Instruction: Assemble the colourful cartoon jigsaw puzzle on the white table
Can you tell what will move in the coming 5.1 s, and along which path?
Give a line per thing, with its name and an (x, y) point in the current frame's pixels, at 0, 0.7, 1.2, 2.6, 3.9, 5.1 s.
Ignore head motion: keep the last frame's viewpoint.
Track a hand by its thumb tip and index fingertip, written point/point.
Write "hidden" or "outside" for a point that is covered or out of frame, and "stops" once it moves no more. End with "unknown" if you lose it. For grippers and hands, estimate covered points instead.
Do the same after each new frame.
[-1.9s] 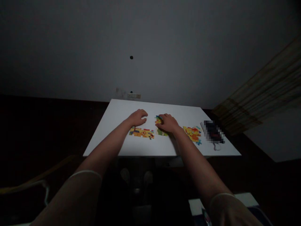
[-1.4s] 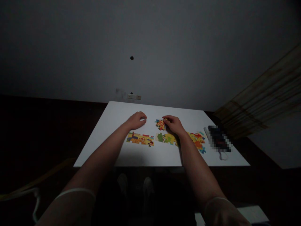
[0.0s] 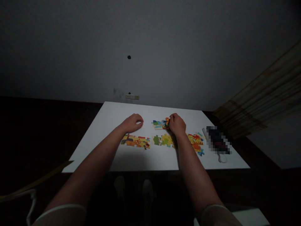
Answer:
orange and red puzzle piece: (168, 121) (175, 120) hidden hidden hidden hidden
light blue patterned puzzle piece: (158, 124) (158, 124) (158, 124) (169, 120) (166, 117) (166, 117)
yellow and green puzzle piece: hidden hidden hidden (164, 125) (165, 125) (178, 116)
right hand: (172, 116)/(169, 117) (175, 119)/(173, 118) (162, 124)/(162, 119) (167, 121)/(167, 118) (162, 126)/(163, 125) (180, 114)/(179, 113)

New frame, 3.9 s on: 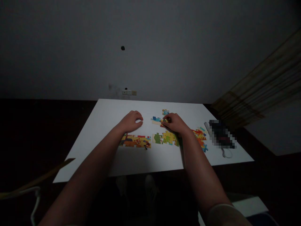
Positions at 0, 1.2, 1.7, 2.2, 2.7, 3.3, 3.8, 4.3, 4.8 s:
joined yellow-orange puzzle section: (135, 141) (135, 141) (135, 141) (135, 141) (135, 141) (135, 141) (135, 141) (135, 132) (133, 125)
yellow and green puzzle piece: (166, 121) (179, 110) (180, 116) hidden hidden hidden (174, 115) stops
yellow puzzle piece with blue tab: hidden (163, 124) (163, 124) (163, 124) (164, 123) (166, 123) (165, 123) (159, 126) (145, 128)
left hand: (141, 122)/(143, 122) (141, 123)/(143, 122) (141, 122)/(143, 122) (142, 122)/(143, 121) (143, 122)/(144, 121) (142, 122)/(144, 121) (143, 134)/(145, 122) (140, 127)/(140, 116) (137, 120)/(135, 116)
right hand: (163, 123)/(163, 121) (181, 108)/(180, 107) (181, 117)/(181, 115) (164, 126)/(162, 119) (167, 123)/(164, 118) (171, 123)/(168, 123) (165, 125)/(164, 120) (161, 125)/(160, 120) (146, 123)/(144, 122)

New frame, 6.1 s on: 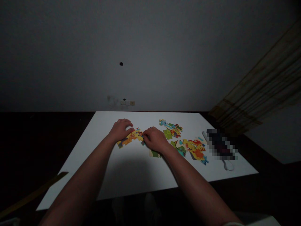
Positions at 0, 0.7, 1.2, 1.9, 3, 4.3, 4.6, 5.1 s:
light blue patterned puzzle piece: (163, 123) (163, 123) (163, 123) (163, 123) (152, 126) (145, 135) (147, 131) (147, 134)
yellow puzzle piece with blue tab: (142, 141) (142, 141) (142, 141) (142, 149) stops
left hand: (133, 129)/(132, 127) (132, 129)/(132, 127) (132, 129)/(132, 127) (136, 135)/(137, 132) (138, 137)/(139, 133) stops
right hand: (145, 136)/(143, 137) (145, 135)/(143, 136) (145, 136)/(142, 136) (156, 129)/(160, 123) (155, 128)/(154, 120) (148, 134)/(145, 133) (148, 133)/(146, 125) (146, 133)/(146, 130)

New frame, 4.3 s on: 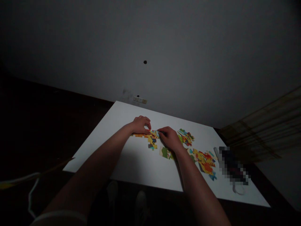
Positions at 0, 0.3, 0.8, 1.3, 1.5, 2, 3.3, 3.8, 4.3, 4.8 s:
light blue patterned puzzle piece: (157, 133) (160, 130) (160, 133) (157, 133) (157, 133) (157, 134) (161, 133) stops
right hand: (160, 133)/(157, 131) (160, 132)/(160, 124) (159, 132)/(158, 129) (158, 133)/(156, 134) (158, 133)/(155, 133) (157, 134)/(154, 132) (160, 134)/(159, 131) (160, 133)/(159, 130) (176, 134)/(178, 131) (177, 134)/(179, 126)

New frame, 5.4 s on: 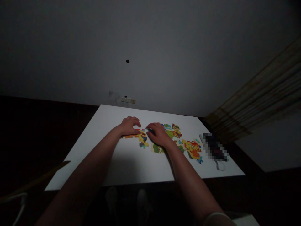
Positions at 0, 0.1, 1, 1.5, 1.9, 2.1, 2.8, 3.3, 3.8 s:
blue and cream puzzle piece: (148, 130) (147, 130) (145, 131) (150, 125) (148, 128) (149, 125) (162, 127) (162, 127) (159, 126)
right hand: (148, 132)/(145, 129) (148, 132)/(145, 130) (146, 133)/(144, 132) (153, 129)/(148, 122) (150, 130)/(147, 127) (152, 129)/(148, 124) (180, 136)/(175, 133) (160, 130)/(159, 124) (159, 129)/(157, 121)

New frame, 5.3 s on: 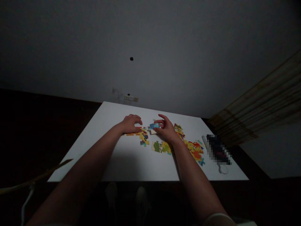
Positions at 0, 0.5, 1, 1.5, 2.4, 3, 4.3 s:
blue and cream puzzle piece: (155, 127) (156, 125) (152, 131) (151, 129) (149, 131) (150, 129) (151, 128)
left hand: (141, 131)/(141, 126) (141, 131)/(141, 126) (142, 131)/(141, 126) (141, 131)/(141, 126) (142, 131)/(141, 125) (143, 133)/(143, 126) (145, 136)/(146, 125)
right hand: (154, 129)/(157, 116) (155, 126)/(155, 121) (154, 129)/(151, 124) (150, 130)/(150, 126) (149, 132)/(146, 130) (150, 133)/(150, 127) (154, 127)/(151, 123)

